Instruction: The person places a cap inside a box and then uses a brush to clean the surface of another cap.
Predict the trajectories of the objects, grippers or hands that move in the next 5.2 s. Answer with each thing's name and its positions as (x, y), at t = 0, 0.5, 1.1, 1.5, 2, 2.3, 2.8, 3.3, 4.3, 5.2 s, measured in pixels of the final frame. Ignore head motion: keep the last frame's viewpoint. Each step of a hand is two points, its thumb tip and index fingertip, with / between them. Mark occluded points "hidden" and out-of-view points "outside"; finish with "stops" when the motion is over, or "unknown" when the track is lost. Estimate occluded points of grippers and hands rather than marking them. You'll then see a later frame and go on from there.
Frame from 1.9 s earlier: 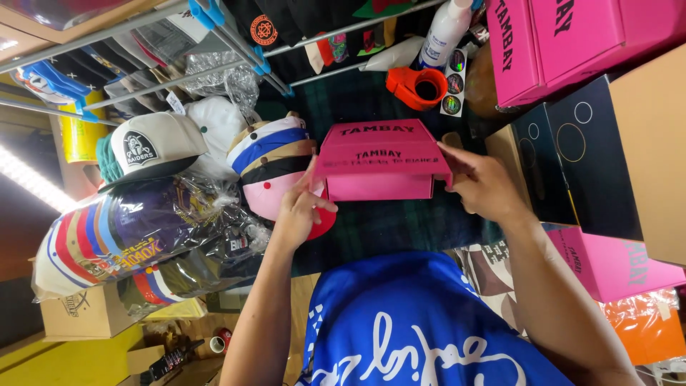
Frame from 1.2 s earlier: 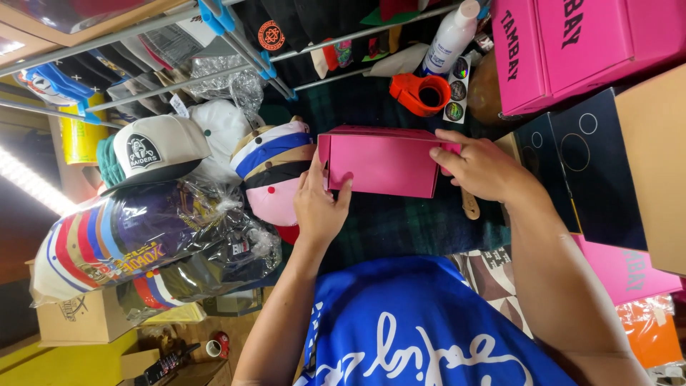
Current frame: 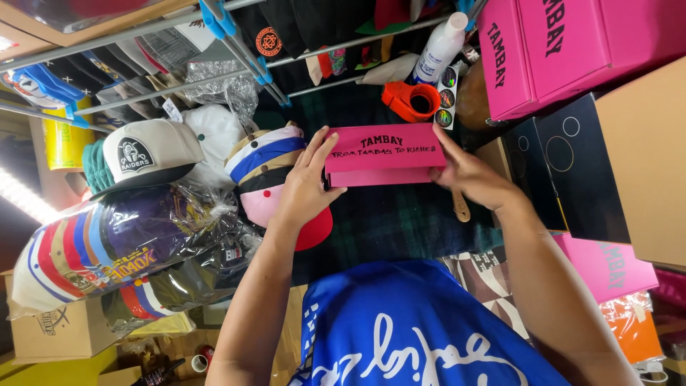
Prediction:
pink TAMBAY box: (384, 154) (375, 145) (378, 168) (373, 199) (375, 217) (365, 243) (521, 315) (607, 263) (598, 267) (598, 267)
pink cap with red brim: (273, 212) (273, 212) (273, 212) (273, 212) (273, 212) (273, 212) (273, 212) (273, 212) (273, 212) (303, 209)
left hand: (344, 192)/(335, 136) (350, 171)/(337, 136) (358, 195)/(327, 157) (361, 230)/(334, 215) (349, 264)/(333, 234) (330, 276)/(327, 247) (430, 307)/(438, 276) (434, 276)/(439, 257) (402, 269)/(408, 251) (298, 240)/(271, 216)
right hand: (438, 175)/(433, 122) (424, 154)/(429, 115) (416, 176)/(434, 135) (409, 221)/(423, 189) (420, 261)/(434, 214) (402, 307)/(423, 264) outside/(550, 360) (648, 321)/(638, 311) (458, 269)/(462, 260) (323, 222)/(334, 210)

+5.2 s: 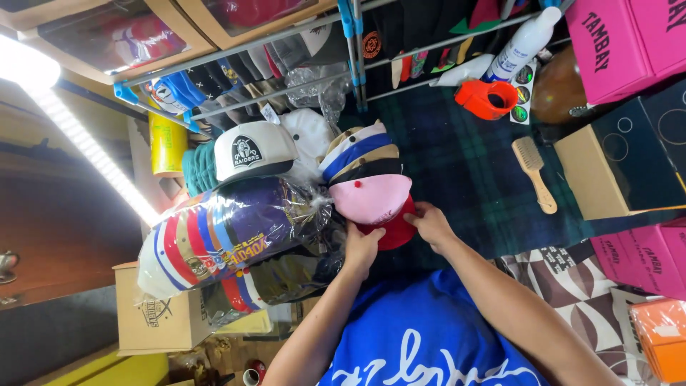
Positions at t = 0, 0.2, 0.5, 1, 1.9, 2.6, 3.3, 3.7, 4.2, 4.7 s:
pink cap with red brim: (374, 207) (383, 210) (411, 188) (410, 164) (410, 145) (416, 138) (446, 114) (416, 120) (411, 151) (403, 162)
wooden brush: (533, 174) (533, 174) (533, 174) (530, 160) (457, 191) (481, 164) (443, 146) (424, 183) (458, 108) (482, 101)
left hand: (384, 229)/(353, 209) (383, 248)/(355, 223) (394, 229)/(392, 209) (391, 188)/(404, 154) (363, 171)/(389, 149) (364, 168)/(393, 142) (403, 195)/(456, 171) (369, 203)/(416, 143) (414, 215)/(418, 177) (380, 189)/(399, 151)
right hand: (402, 214)/(408, 205) (419, 217)/(414, 215) (457, 196)/(445, 198) (529, 182)/(546, 151) (465, 200)/(474, 173) (496, 168)/(503, 161) (472, 158)/(472, 134) (455, 191)/(454, 177) (492, 122)/(487, 110) (520, 100)/(516, 84)

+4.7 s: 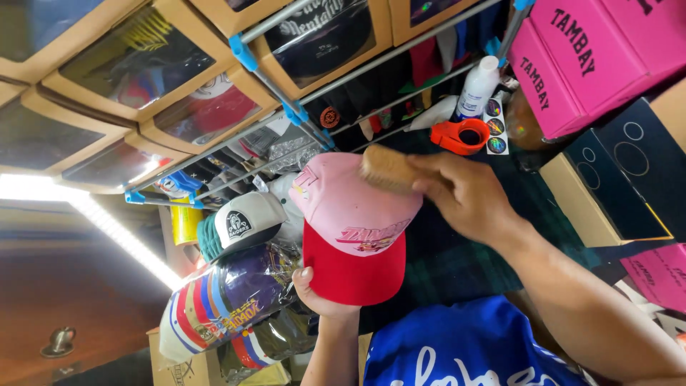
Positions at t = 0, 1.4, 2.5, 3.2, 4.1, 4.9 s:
pink cap with red brim: (356, 223) (362, 214) (358, 192) (355, 202) (395, 230) (376, 228)
wooden brush: (397, 172) (437, 219) (351, 262) (470, 209) (503, 219) (503, 219)
left hand: (312, 265)/(326, 229) (309, 253)/(329, 227) (321, 271)/(342, 241) (308, 246)/(337, 209) (396, 241)/(407, 219) (406, 253)/(419, 241)
right hand: (413, 177)/(411, 160) (449, 228)/(446, 221) (373, 271)/(370, 255) (484, 223)/(488, 210) (437, 249)/(437, 249) (444, 238)/(438, 244)

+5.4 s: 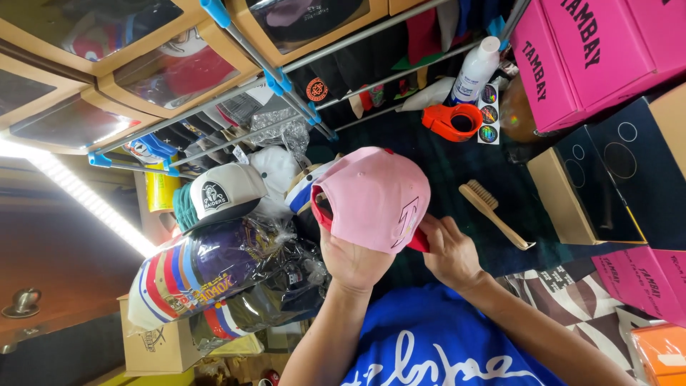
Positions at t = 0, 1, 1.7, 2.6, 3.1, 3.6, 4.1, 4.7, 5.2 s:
pink cap with red brim: (373, 202) (358, 200) (368, 211) (384, 210) (390, 200) (392, 209) (389, 213) (364, 197) (391, 217)
wooden brush: (494, 213) (448, 165) (405, 180) (424, 193) (406, 214) (423, 167) (409, 183) (391, 215) (488, 177)
left hand: (315, 202)/(348, 178) (306, 209)/(337, 175) (308, 255)/(332, 223) (350, 246)/(365, 214) (403, 234)/(406, 203) (402, 260)/(409, 214) (383, 218)/(391, 198) (395, 230)/(408, 207) (338, 253)/(353, 229)
right hand: (426, 230)/(421, 227) (452, 184)/(471, 158) (414, 198)/(415, 162) (431, 211)/(435, 178) (415, 227)/(412, 194) (437, 163)/(430, 150) (419, 201)/(418, 166) (400, 233)/(396, 197) (496, 198)/(500, 176)

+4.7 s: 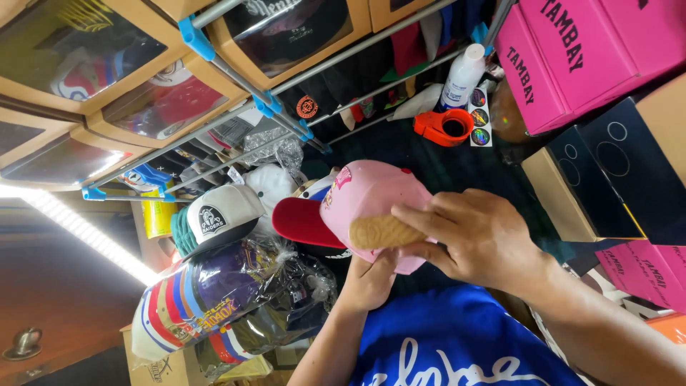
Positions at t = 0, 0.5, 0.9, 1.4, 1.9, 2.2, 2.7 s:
pink cap with red brim: (362, 212) (390, 229) (405, 262) (407, 182) (408, 221) (410, 235) (330, 208)
wooden brush: (390, 231) (485, 178) (480, 188) stops
left hand: (395, 243)/(407, 220) (340, 269)/(353, 244) (326, 229)/(358, 208) (327, 233)/(316, 205) (392, 265)/(391, 219) (382, 271)/(390, 248) (287, 245)/(251, 224)
right hand: (401, 248)/(394, 212) (495, 199)/(497, 176) (452, 169)/(406, 180) (461, 182)/(469, 169) (451, 213)/(460, 206) (482, 214)/(454, 215) (349, 228)/(345, 207)

